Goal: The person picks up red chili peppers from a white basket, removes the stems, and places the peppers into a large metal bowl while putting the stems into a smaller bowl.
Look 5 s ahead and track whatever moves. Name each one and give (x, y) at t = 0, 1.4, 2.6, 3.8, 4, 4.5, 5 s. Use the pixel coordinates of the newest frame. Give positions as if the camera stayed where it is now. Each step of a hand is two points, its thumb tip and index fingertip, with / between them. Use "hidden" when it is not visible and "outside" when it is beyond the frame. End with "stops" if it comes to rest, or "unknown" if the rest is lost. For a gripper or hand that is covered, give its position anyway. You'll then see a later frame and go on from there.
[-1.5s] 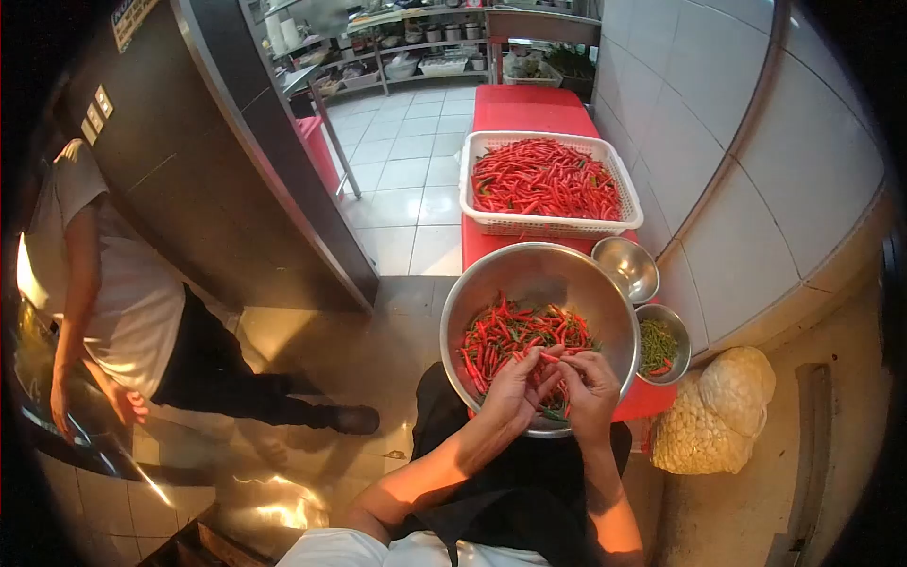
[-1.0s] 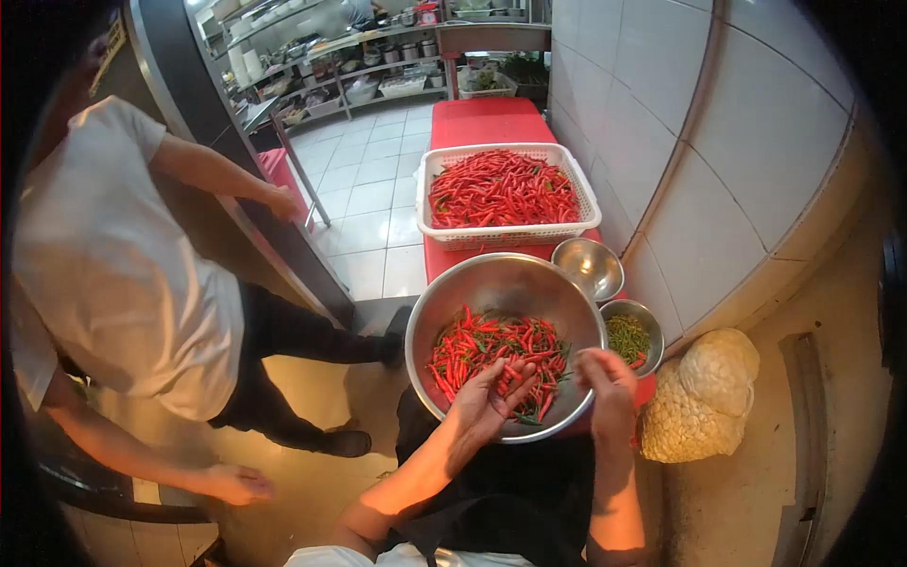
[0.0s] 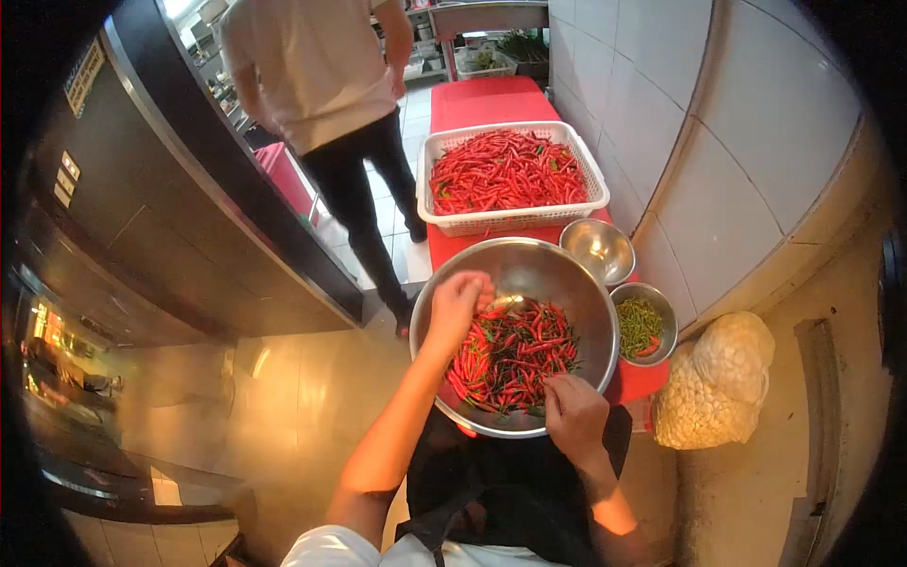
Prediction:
handful of red chili peppers: hidden hidden (519, 362) (509, 360) (509, 364) (500, 354) (495, 370)
left hand: (482, 283)/(489, 283) (491, 368)/(510, 347) (526, 369)/(534, 356) (518, 351)/(527, 341) (517, 353)/(525, 343) (505, 337)/(518, 337) (492, 337)/(513, 335)
right hand: (553, 390)/(552, 383) (547, 394)/(549, 390) (537, 364)/(535, 349) (532, 366)/(534, 363) (533, 369)/(530, 371) (649, 312)/(649, 300) (539, 339)/(537, 331)

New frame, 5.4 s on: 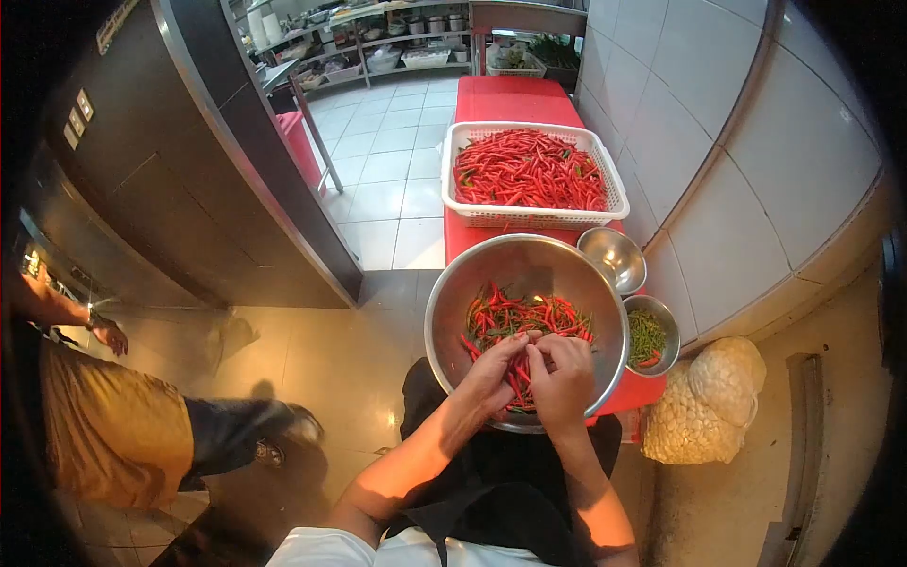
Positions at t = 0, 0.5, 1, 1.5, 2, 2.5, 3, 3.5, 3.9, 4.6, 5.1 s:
left hand: (519, 334)/(539, 332) (525, 338)/(542, 339) (521, 340)/(539, 338) (520, 335)/(535, 333) (535, 345)/(549, 340) (544, 352)/(552, 354) (544, 351)/(545, 360) (543, 346)/(544, 350) (545, 348)/(545, 351) (519, 329)/(537, 325) (506, 330)/(523, 323)
right hand: (536, 350)/(542, 348) (552, 351)/(550, 346) (536, 361)/(542, 358) (536, 363)/(541, 358) (543, 354)/(541, 342) (554, 346)/(548, 349) (559, 350)/(555, 356) (557, 350)/(555, 353) (559, 350)/(554, 354) (589, 348)/(590, 351) (537, 370)/(539, 369)

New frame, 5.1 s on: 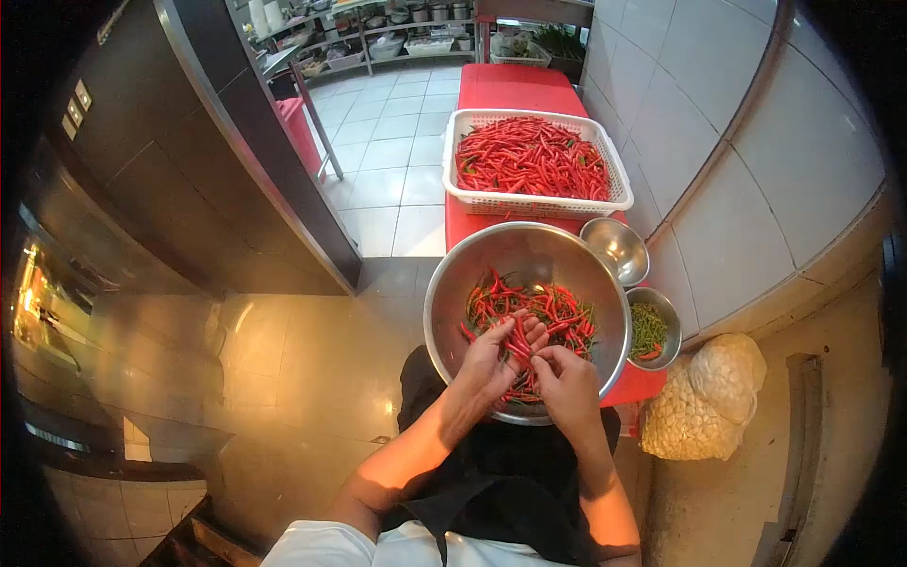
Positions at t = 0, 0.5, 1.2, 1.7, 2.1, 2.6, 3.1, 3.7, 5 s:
handful of red chili peppers: (517, 344) (526, 360) (528, 353) (523, 345) (523, 341) (520, 338) (533, 354) (540, 355) (530, 348)
left hand: (507, 319)/(524, 312) (524, 331)/(540, 332) (527, 328)/(540, 334) (518, 317)/(528, 319) (520, 317)/(531, 314) (510, 315)/(523, 306) (527, 335)/(541, 328) (545, 342)/(552, 343) (537, 335)/(551, 328)
right hand: (538, 361)/(539, 359) (558, 343)/(560, 343) (621, 326)/(615, 325) (526, 364)/(536, 363) (526, 366)/(532, 360) (530, 370)/(536, 363) (557, 349)/(561, 340) (558, 336)/(553, 330) (654, 320)/(662, 313)

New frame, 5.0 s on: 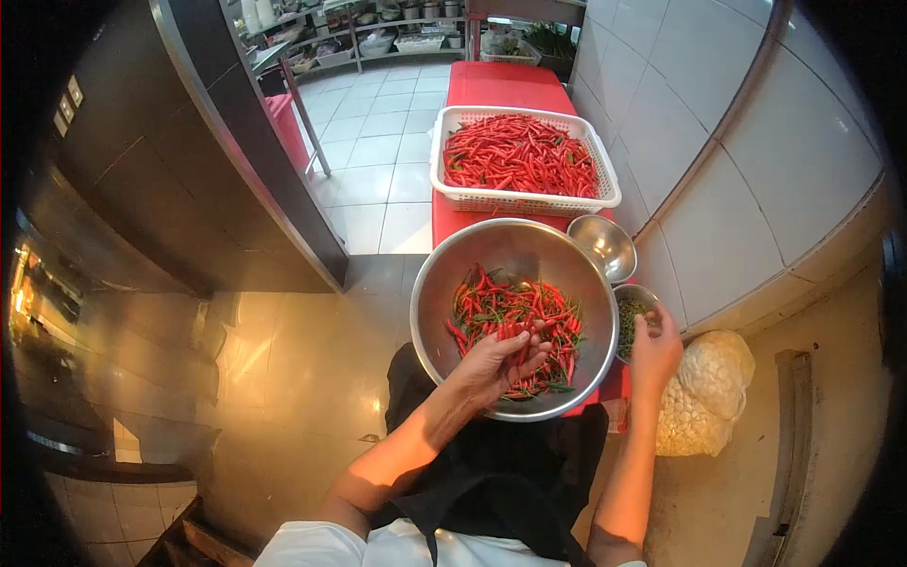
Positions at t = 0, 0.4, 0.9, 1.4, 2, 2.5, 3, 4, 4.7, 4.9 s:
handful of red chili peppers: (517, 344) (517, 340) (514, 346) (518, 350) (525, 346) (527, 341) (518, 342) (519, 341) (534, 349) (543, 368)
left hand: (524, 331)/(538, 324) (518, 326)/(535, 317) (518, 332)/(531, 325) (533, 348)/(536, 339) (540, 348)/(545, 339) (541, 340)/(548, 333) (532, 337)/(542, 330) (531, 340)/(535, 330) (540, 345)/(553, 342) (542, 346)/(561, 350)
right hand: (642, 316)/(650, 309) (529, 370)/(524, 357) (548, 380)/(542, 363) (554, 354)/(559, 341) (556, 347)/(552, 350) (561, 344)/(563, 344) (602, 331)/(600, 330) (553, 355)/(556, 351) (626, 312)/(636, 306) (545, 330)/(543, 336)

